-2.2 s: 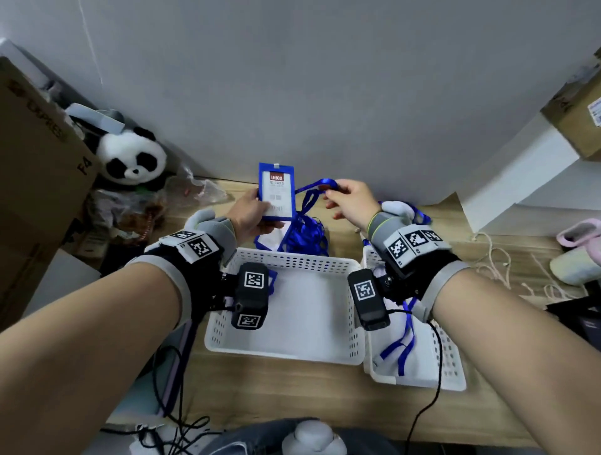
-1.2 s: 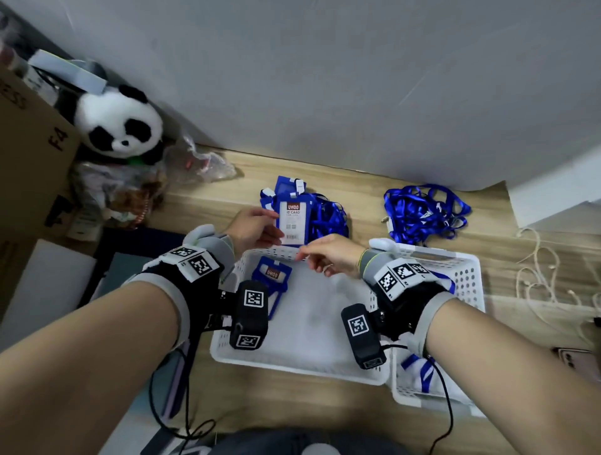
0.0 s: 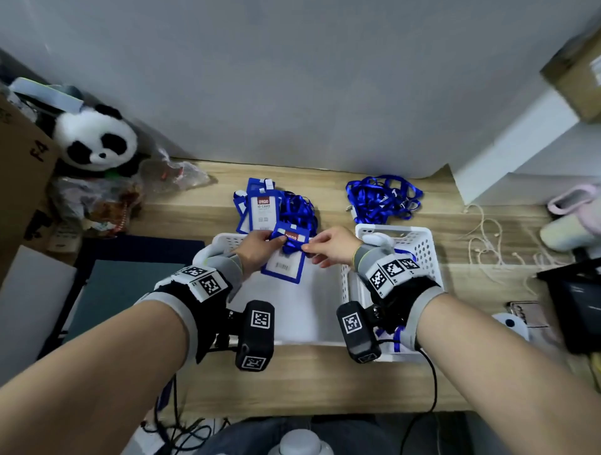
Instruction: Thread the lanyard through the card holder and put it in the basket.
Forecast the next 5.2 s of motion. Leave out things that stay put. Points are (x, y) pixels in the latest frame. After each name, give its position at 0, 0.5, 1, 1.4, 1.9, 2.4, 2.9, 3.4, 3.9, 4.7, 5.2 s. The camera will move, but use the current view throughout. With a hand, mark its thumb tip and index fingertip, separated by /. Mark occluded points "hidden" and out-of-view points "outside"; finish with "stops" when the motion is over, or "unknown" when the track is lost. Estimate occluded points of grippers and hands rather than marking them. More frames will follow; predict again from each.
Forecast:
blue card holder: (286, 254) (301, 234) (272, 241) (292, 248) (282, 244) (278, 256) (277, 253) (277, 254) (277, 257) (275, 258) (284, 264)
blue lanyard with white clip: (292, 244) (312, 226) (303, 259) (304, 266) (317, 292) (321, 293) (321, 290) (319, 289) (321, 290) (323, 289) (322, 285)
left hand: (287, 238)/(287, 238) (293, 229)/(296, 215) (270, 227)/(269, 222) (292, 240)/(308, 232) (283, 231)/(284, 224) (298, 238)/(287, 237) (300, 240)/(298, 234) (300, 241)/(297, 234) (301, 242)/(291, 243) (302, 240)/(289, 245) (306, 248)/(307, 250)
right hand: (302, 247)/(306, 248) (337, 231)/(335, 234) (317, 255)/(322, 264) (304, 202)/(287, 226) (314, 225)/(304, 229) (313, 226)/(315, 239) (313, 229)/(311, 237) (314, 232)/(315, 238) (310, 222)/(310, 234) (314, 226)/(313, 235) (321, 205)/(311, 211)

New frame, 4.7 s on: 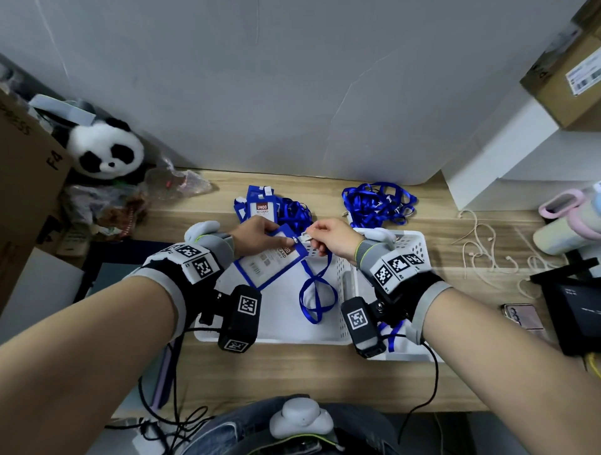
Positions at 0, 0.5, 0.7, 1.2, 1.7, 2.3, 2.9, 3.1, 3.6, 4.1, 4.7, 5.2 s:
blue card holder: (270, 259) (278, 264) (296, 269) (293, 230) (318, 217) (331, 233) (341, 262) (338, 273) (329, 282) (322, 278) (295, 280) (288, 283)
blue lanyard with white clip: (316, 289) (316, 285) (316, 224) (328, 258) (371, 185) (382, 203) (382, 203) (382, 203) (382, 203) (382, 203) hidden hidden
blue lanyard with white clip: (390, 335) (390, 335) (390, 335) (390, 335) (390, 335) (390, 335) (390, 335) (390, 335) (403, 279) (406, 295) (375, 303) (369, 306)
left hand: (295, 242)/(283, 247) (299, 249)/(300, 251) (313, 253)/(319, 256) (312, 206)/(310, 214) (326, 192)/(328, 199) (333, 210)/(336, 216) (353, 244)/(349, 248) (351, 254)/(348, 259) (342, 263)/(339, 267) (334, 258)/(336, 263) (316, 262)/(314, 265) (308, 264)/(306, 265)
right hand: (307, 228)/(306, 237) (313, 208)/(304, 214) (320, 179)/(313, 184) (328, 245)/(309, 225) (374, 189)/(368, 183) (389, 201)/(386, 192) (372, 308)/(363, 308) (377, 324)/(364, 321) (375, 345)/(378, 341) (359, 259)/(355, 268) (326, 263)/(318, 263) (318, 266)/(314, 269)

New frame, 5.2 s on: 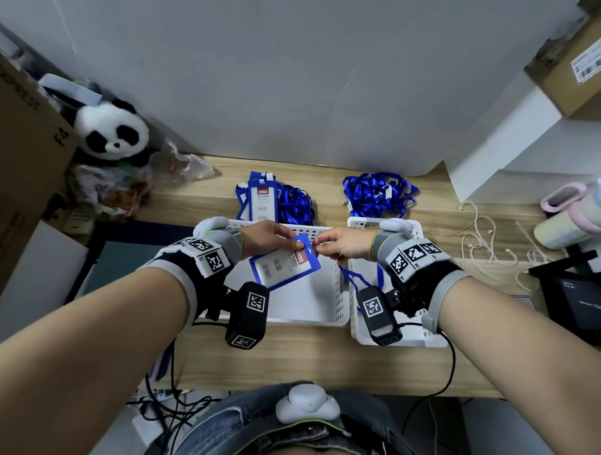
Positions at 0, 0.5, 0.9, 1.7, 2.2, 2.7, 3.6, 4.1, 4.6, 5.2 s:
blue card holder: (285, 263) (285, 263) (285, 259) (285, 257) (282, 257) (298, 214) (319, 220) (321, 236) (309, 202) (294, 199)
blue lanyard with white clip: (360, 279) (358, 278) (355, 275) (354, 269) (355, 270) (355, 235) (344, 248) (325, 223) (313, 200) (308, 199)
left hand: (305, 245)/(303, 246) (307, 246)/(304, 245) (303, 244)/(301, 245) (305, 236)/(301, 236) (301, 235)/(298, 236) (287, 228)/(284, 225) (297, 222)/(302, 211) (300, 236)/(308, 228) (295, 223)/(295, 210) (303, 203)/(293, 195)
right hand: (315, 248)/(311, 252) (319, 252)/(315, 259) (316, 244)/(312, 247) (296, 245)/(310, 241) (314, 233)/(310, 235) (328, 210)/(333, 207) (337, 187)/(339, 199) (320, 181)/(328, 194) (325, 221)/(322, 227) (324, 196)/(331, 207)

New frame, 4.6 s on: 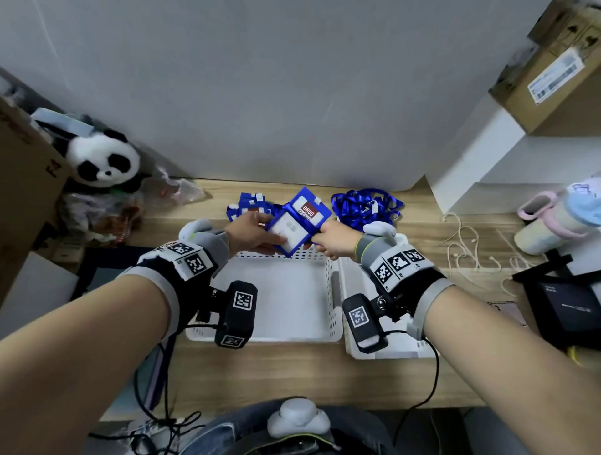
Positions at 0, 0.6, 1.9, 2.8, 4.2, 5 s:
blue card holder: (298, 221) (283, 219) (283, 231) (266, 238) (230, 282) (232, 271)
blue lanyard with white clip: (300, 220) (296, 219) (280, 215) (270, 232) (227, 277) hidden
left hand: (285, 242)/(284, 229) (291, 222)/(282, 215) (281, 223)/(284, 229) (265, 239)/(260, 226) (232, 263)/(238, 262) (235, 226)/(244, 227)
right hand: (314, 239)/(311, 245) (311, 215)/(318, 225) (289, 225)/(293, 231) (272, 250)/(279, 255) (248, 271)/(249, 274) (261, 221)/(263, 218)

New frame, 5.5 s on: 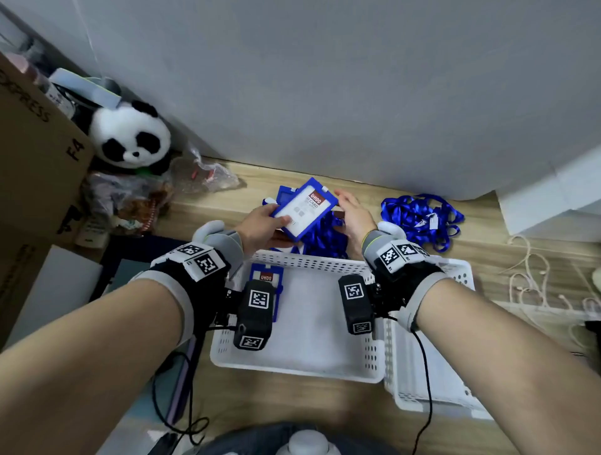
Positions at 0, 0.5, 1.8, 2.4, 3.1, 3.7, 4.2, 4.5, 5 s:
blue card holder with lanyard: (305, 209) (309, 210) (329, 243) (337, 263) (342, 253) (343, 274) (330, 277) (329, 278) (312, 238)
left hand: (289, 217)/(286, 212) (288, 202)/(283, 194) (304, 234)/(301, 229) (327, 280)/(327, 237) (340, 272)/(346, 252) (331, 277)/(335, 249) (313, 276)/(322, 253) (316, 277)/(323, 252) (290, 249)/(289, 221)
right hand: (338, 192)/(328, 192) (321, 228)/(325, 250) (340, 260)/(350, 283) (344, 237)/(345, 248) (339, 255)/(336, 239) (344, 269)/(363, 275) (338, 273)/(334, 265) (328, 267)/(329, 266) (335, 249)/(338, 269)

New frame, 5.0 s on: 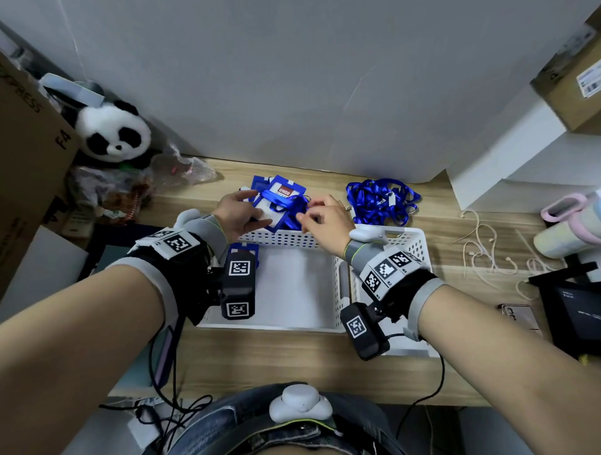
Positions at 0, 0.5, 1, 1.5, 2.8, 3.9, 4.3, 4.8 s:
blue card holder with lanyard: (277, 203) (279, 223) (271, 211) (275, 213) (267, 267) stops
blue card holder with lanyard: (263, 199) (263, 199) (263, 199) (263, 199) (263, 199) (263, 199) (265, 198) (276, 151)
left hand: (259, 216)/(258, 195) (272, 237)/(271, 224) (268, 224)/(272, 217) (272, 227)/(275, 218) (244, 252)/(245, 252) (246, 203)/(249, 203) (258, 212)/(254, 210) (263, 145)/(268, 154)
right hand: (299, 214)/(303, 232) (293, 219)/(295, 219) (277, 236)/(277, 234) (292, 225)/(299, 224) (282, 270)/(278, 270) (287, 208)/(285, 213) (294, 208)/(289, 211) (300, 174)/(290, 178)

